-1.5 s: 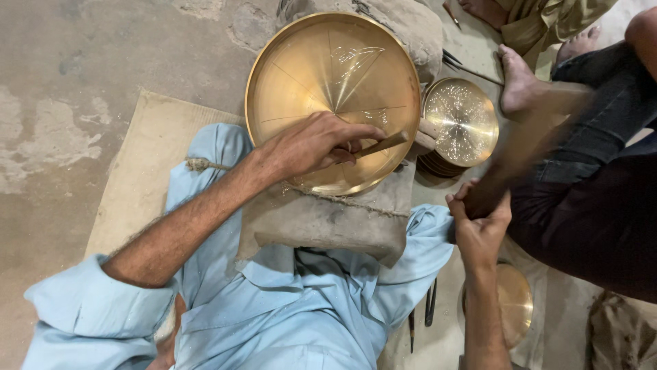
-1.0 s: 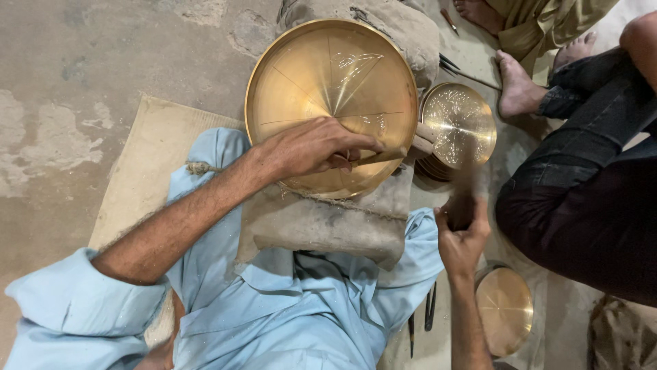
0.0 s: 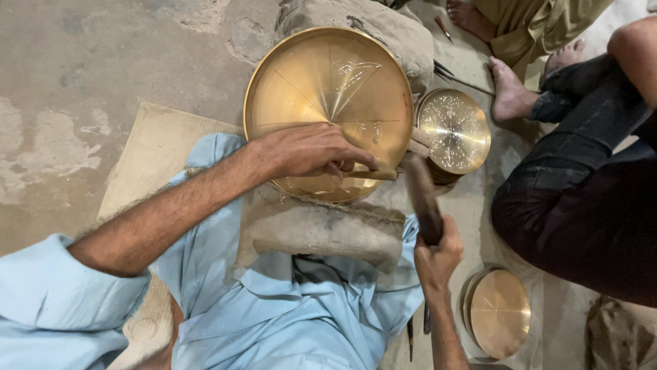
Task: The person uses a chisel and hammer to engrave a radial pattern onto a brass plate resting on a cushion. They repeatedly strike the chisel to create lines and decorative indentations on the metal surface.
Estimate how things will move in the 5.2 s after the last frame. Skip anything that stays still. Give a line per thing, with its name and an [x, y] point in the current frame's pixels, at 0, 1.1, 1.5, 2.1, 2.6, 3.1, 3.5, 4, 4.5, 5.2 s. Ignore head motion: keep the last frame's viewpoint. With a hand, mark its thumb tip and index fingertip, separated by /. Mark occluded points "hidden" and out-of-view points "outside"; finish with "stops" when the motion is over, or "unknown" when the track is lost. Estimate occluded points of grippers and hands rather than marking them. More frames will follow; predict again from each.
metal chisel: [370, 175] [364, 182] [362, 184] [359, 187] [358, 186] [336, 106] [329, 108] [371, 153] [379, 169] [376, 166]
wooden mallet stick: [423, 200] [438, 210] [409, 207] [434, 223] [460, 236] [454, 159] [444, 88] [518, 177] [451, 196] [420, 192]
left hand: [344, 178]/[380, 162] [341, 175]/[370, 173] [341, 172]/[370, 176] [339, 178]/[367, 180] [340, 172]/[365, 176] [323, 137]/[340, 94] [318, 143]/[329, 95] [348, 174]/[373, 143] [350, 176]/[384, 159] [348, 174]/[379, 158]
right hand: [424, 229]/[433, 221] [417, 218]/[429, 219] [414, 224]/[421, 218] [419, 217]/[433, 214] [425, 218]/[435, 216] [415, 190]/[420, 186] [409, 138]/[425, 132] [405, 209]/[422, 201] [442, 223]/[468, 200] [428, 237]/[444, 202]

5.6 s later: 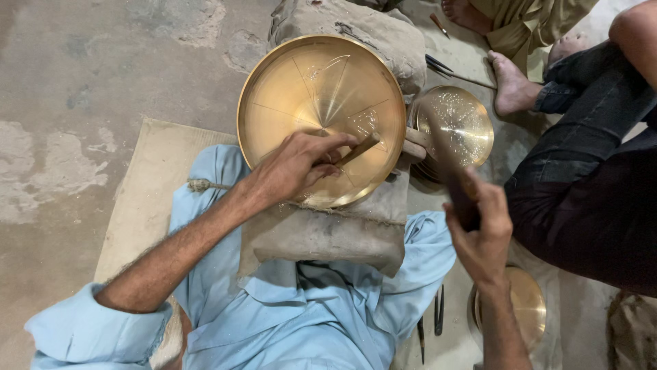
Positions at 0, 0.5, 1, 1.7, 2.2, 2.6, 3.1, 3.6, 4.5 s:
metal chisel: [357, 151] [356, 153] [354, 155] [357, 157] [355, 159] [355, 161] [354, 162] [354, 131] [368, 149]
wooden mallet stick: [450, 170] [428, 157] [422, 160] [423, 163] [422, 168] [480, 158] [484, 163] [526, 213] [488, 146]
left hand: [337, 172]/[355, 138] [335, 174]/[355, 138] [334, 178]/[355, 147] [332, 176]/[359, 146] [330, 178]/[353, 150] [329, 180]/[354, 149] [327, 177]/[350, 151] [339, 157]/[354, 114] [343, 164]/[371, 135]
right hand: [448, 204]/[471, 170] [461, 203]/[460, 153] [457, 206]/[456, 161] [462, 206]/[462, 162] [456, 211]/[452, 169] [440, 206]/[461, 176] [439, 208]/[460, 183] [417, 230]/[445, 208] [460, 194]/[493, 166]

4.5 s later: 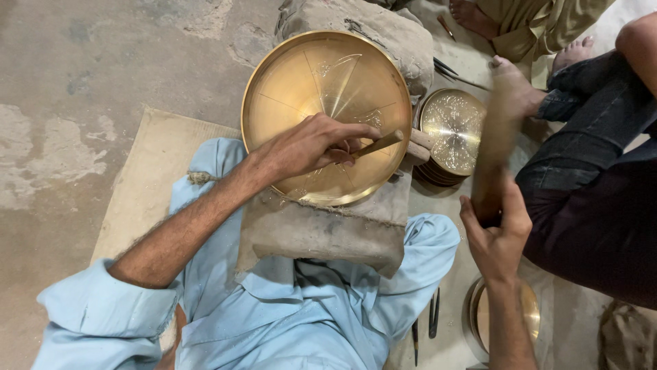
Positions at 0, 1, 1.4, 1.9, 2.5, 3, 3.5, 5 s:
metal chisel: [376, 146] [368, 136] [364, 138] [365, 137] [363, 137] [365, 143] [365, 148] [369, 140]
wooden mallet stick: [496, 149] [490, 133] [444, 146] [477, 135] [433, 144] [435, 156] [432, 173] [464, 149]
left hand: [349, 160]/[379, 132] [348, 158]/[366, 121] [347, 160]/[364, 121] [347, 160]/[365, 123] [346, 161]/[361, 121] [342, 164]/[364, 130] [343, 169]/[364, 138] [348, 161]/[369, 122]
right hand: [465, 196]/[500, 169] [466, 181]/[503, 137] [474, 194]/[479, 144] [482, 190]/[503, 141] [480, 184]/[475, 139] [473, 203]/[470, 153] [458, 219]/[461, 170] [482, 189]/[495, 144]

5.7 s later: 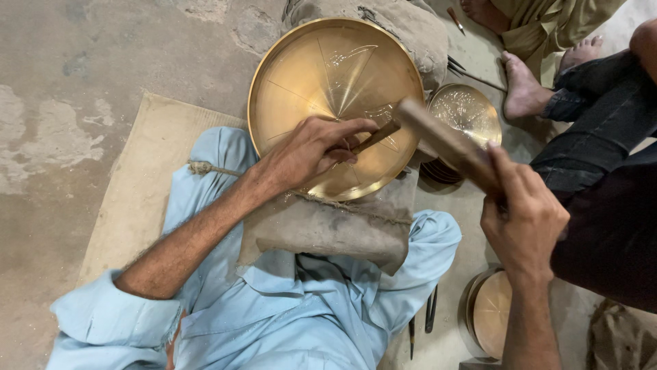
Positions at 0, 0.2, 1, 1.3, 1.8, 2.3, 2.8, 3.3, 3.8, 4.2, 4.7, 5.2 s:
metal chisel: [375, 139] [374, 138] [374, 141] [369, 138] [385, 144] [384, 141] [378, 140] [378, 141] [387, 150] [394, 166] [394, 177] [391, 176]
wooden mallet stick: [452, 149] [445, 148] [446, 161] [448, 173] [456, 165] [481, 172] [486, 171] [460, 175] [457, 187] [446, 198] [464, 229] [448, 228]
left hand: [350, 155]/[378, 121] [351, 157]/[376, 117] [345, 160]/[375, 130] [351, 158]/[373, 122] [357, 160]/[388, 132] [360, 160]/[387, 126] [356, 159]/[378, 122] [355, 162]/[379, 125] [363, 162]/[394, 136] [364, 169]/[403, 156] [367, 169]/[406, 164] [366, 164]/[397, 166]
right hand: [496, 190]/[497, 145] [488, 199]/[484, 147] [481, 204]/[486, 163] [472, 221]/[478, 171] [471, 215]/[484, 169] [471, 207]/[498, 161] [478, 203]/[500, 150] [469, 215]/[482, 167] [450, 227]/[480, 186] [439, 241]/[463, 210] [429, 240]/[447, 231] [429, 243]/[448, 226]

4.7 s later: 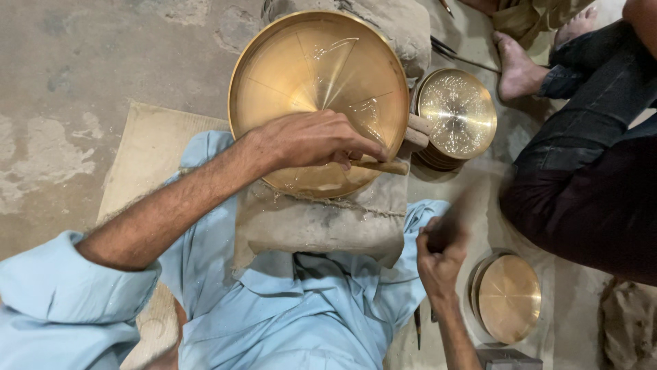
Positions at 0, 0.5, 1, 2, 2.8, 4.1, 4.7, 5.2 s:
metal chisel: [379, 166] [375, 165] [376, 148] [371, 183] [369, 137] [371, 159] [366, 152] [362, 142]
wooden mallet stick: [457, 214] [442, 214] [444, 186] [438, 238] [483, 166] [432, 188] [503, 192] [454, 177]
left hand: [351, 160]/[390, 152] [349, 155]/[381, 155] [345, 161]/[379, 138] [349, 164]/[377, 173] [341, 157]/[371, 123] [342, 151]/[377, 146] [335, 158]/[368, 140] [334, 159]/[365, 128]
right hand: [423, 228]/[440, 217] [423, 231]/[441, 212] [427, 228]/[456, 200] [419, 226]/[433, 222] [447, 206]/[489, 175] [430, 223]/[449, 196] [438, 214]/[475, 190] [437, 213]/[464, 182]

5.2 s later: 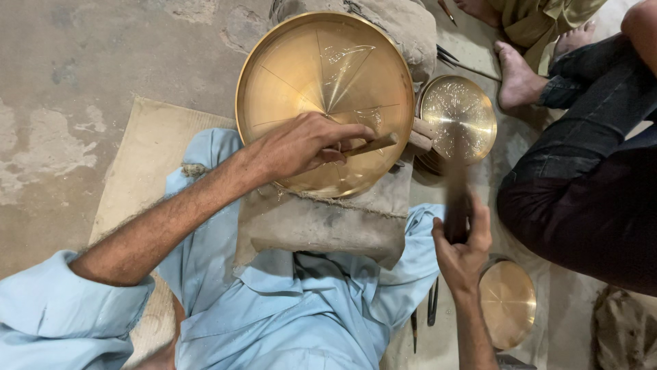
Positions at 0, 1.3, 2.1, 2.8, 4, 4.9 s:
metal chisel: [370, 147] [367, 152] [370, 162] [369, 172] [363, 163] [342, 115]
wooden mallet stick: [457, 185] [428, 202] [425, 193] [418, 202] [459, 206] [452, 187]
left hand: [342, 163]/[374, 133] [343, 162]/[372, 142] [347, 164]/[375, 150] [342, 165]/[370, 160] [337, 165]/[372, 147] [336, 148]/[342, 98]
right hand: [438, 220]/[467, 191] [425, 236]/[445, 210] [431, 232]/[448, 198] [422, 236]/[439, 208] [433, 220]/[453, 208] [437, 227]/[460, 197]

